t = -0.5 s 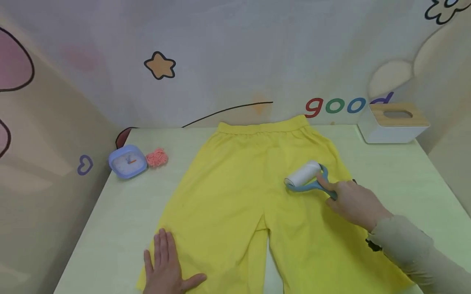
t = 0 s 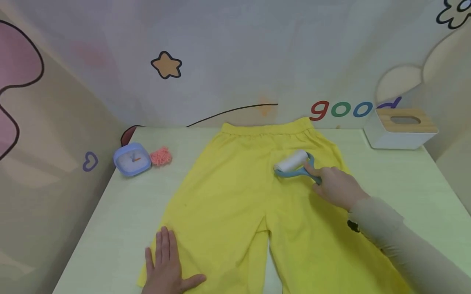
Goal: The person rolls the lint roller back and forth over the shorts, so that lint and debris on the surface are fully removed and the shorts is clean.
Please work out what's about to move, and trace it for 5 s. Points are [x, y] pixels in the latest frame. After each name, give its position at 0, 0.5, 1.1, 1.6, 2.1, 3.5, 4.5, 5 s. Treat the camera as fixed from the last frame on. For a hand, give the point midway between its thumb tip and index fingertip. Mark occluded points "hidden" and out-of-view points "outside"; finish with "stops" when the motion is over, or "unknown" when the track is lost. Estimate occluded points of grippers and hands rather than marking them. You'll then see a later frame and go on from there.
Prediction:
lint roller with blue handle: [297, 167] [281, 151] [263, 169] [282, 207] [340, 253] [317, 206] [409, 283] [430, 251]
right hand: [308, 173] [289, 155] [274, 174] [293, 209] [352, 258] [323, 211] [430, 290] unknown

